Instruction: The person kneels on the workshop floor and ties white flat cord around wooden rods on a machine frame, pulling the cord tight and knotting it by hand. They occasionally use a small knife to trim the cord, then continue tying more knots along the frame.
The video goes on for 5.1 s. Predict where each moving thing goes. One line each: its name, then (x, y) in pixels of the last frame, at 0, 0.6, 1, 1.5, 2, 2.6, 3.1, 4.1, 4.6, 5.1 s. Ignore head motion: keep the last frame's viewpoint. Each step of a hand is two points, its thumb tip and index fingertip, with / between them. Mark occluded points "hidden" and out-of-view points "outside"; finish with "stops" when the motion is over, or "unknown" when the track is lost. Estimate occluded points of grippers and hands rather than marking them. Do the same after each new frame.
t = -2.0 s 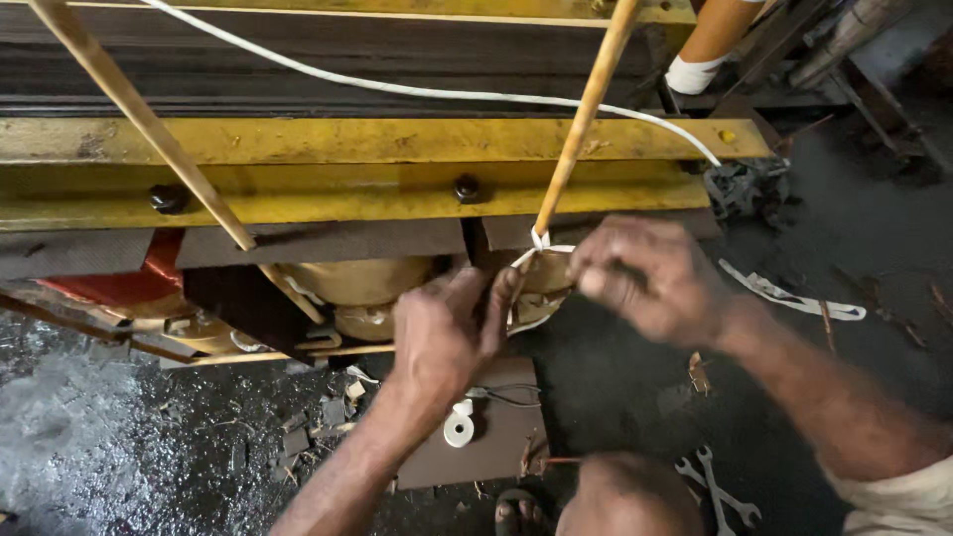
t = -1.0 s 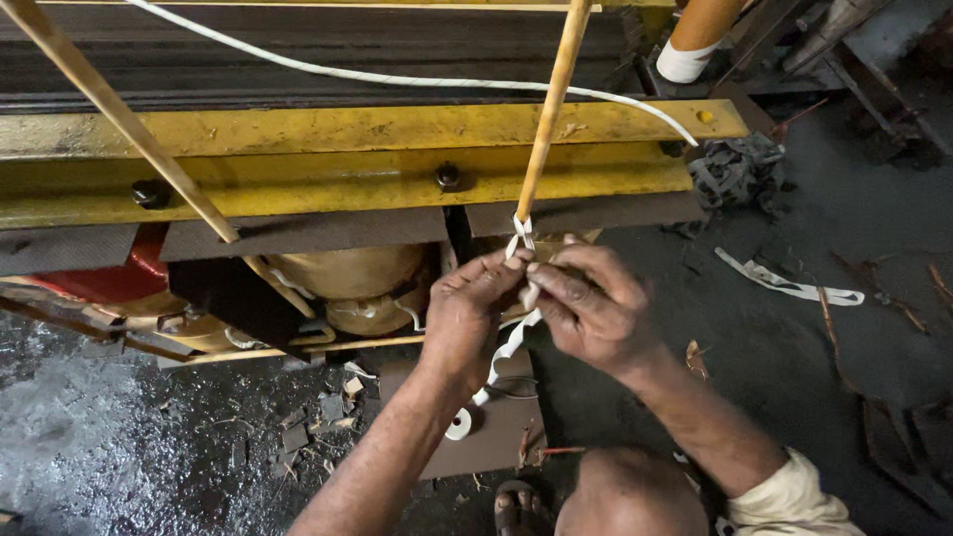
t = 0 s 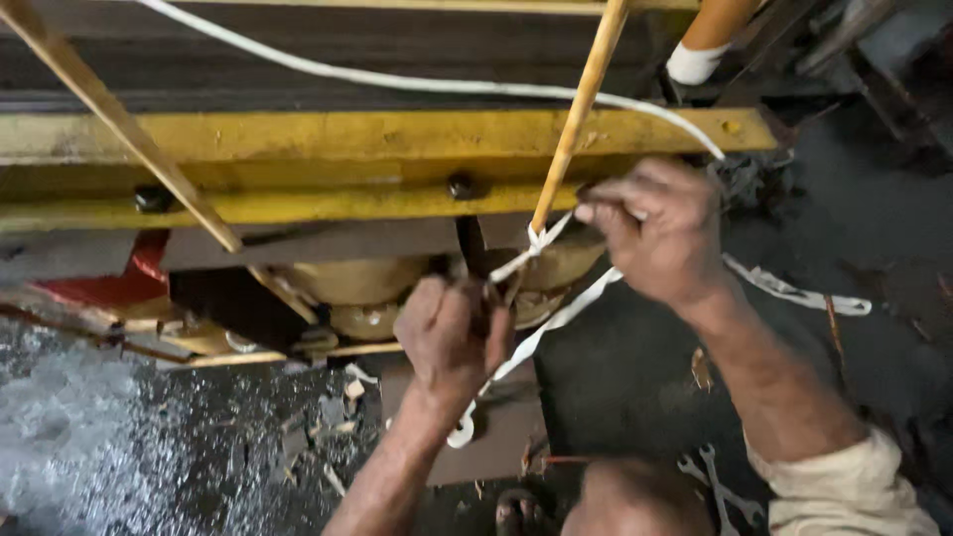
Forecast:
white flat cord on a roll: (548, 246) (585, 270) (456, 413) (451, 366) (450, 385) (543, 247) (542, 239) (450, 413) (426, 416) (460, 435)
dark cutting pliers: hidden hidden hidden hidden (600, 347) (591, 269) (585, 263) (488, 382) (429, 392) (339, 406)
left hand: (497, 296)/(485, 286) (530, 297)/(523, 289) (553, 291)/(537, 311) (549, 271)/(544, 288) (534, 264)/(539, 256) (531, 261)/(543, 279) (533, 254)/(543, 278) (432, 482)/(435, 469) (384, 410)/(386, 396) (423, 512)/(419, 517)
right hand: (579, 203)/(588, 195) (588, 226)/(648, 243) (513, 421)/(540, 419) (458, 381)/(470, 384) (597, 378)/(615, 376) (604, 304)/(622, 293) (586, 304)/(624, 273) (496, 401)/(498, 371) (429, 390)/(409, 339) (502, 438)/(489, 434)

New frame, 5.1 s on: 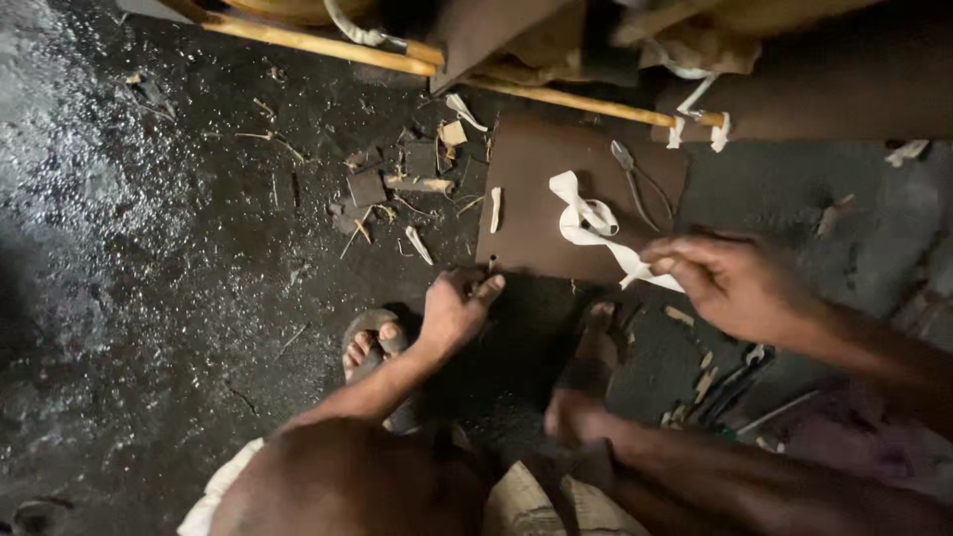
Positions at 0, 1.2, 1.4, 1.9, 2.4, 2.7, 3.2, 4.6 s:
white flat cord on a roll: (603, 238) (443, 187) (431, 175) (470, 212) (459, 123) (460, 114) (450, 132) (427, 126)
brown square board: (578, 205) (422, 216) stops
left hand: (499, 287)/(485, 284) (311, 238)/(279, 201) (383, 208)/(371, 163) (481, 126)/(485, 90) (394, 58)/(395, 55) (383, 86)/(398, 73) (424, 85)/(421, 111) (426, 153)/(420, 169)
right hand: (669, 263)/(648, 251) (487, 99)/(491, 89) (472, 95)/(470, 92) (503, 96)/(478, 77) (465, 143)/(470, 114) (469, 142)/(474, 116) (447, 193)/(457, 156) (449, 190)/(458, 158)

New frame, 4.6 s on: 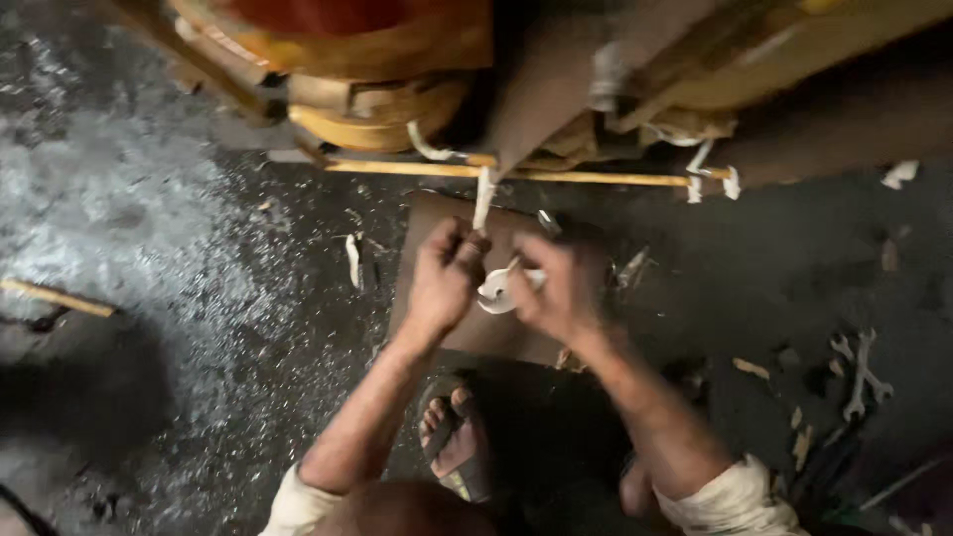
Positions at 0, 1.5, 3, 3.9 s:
white flat cord on a roll: (484, 216) (484, 199) stops
left hand: (484, 237)/(480, 251) (485, 219)/(485, 219) (460, 185)/(463, 218) (481, 212)/(494, 211)
right hand: (507, 264)/(511, 237) (503, 205)/(504, 194) (516, 228)/(507, 217) (517, 235)/(522, 202)

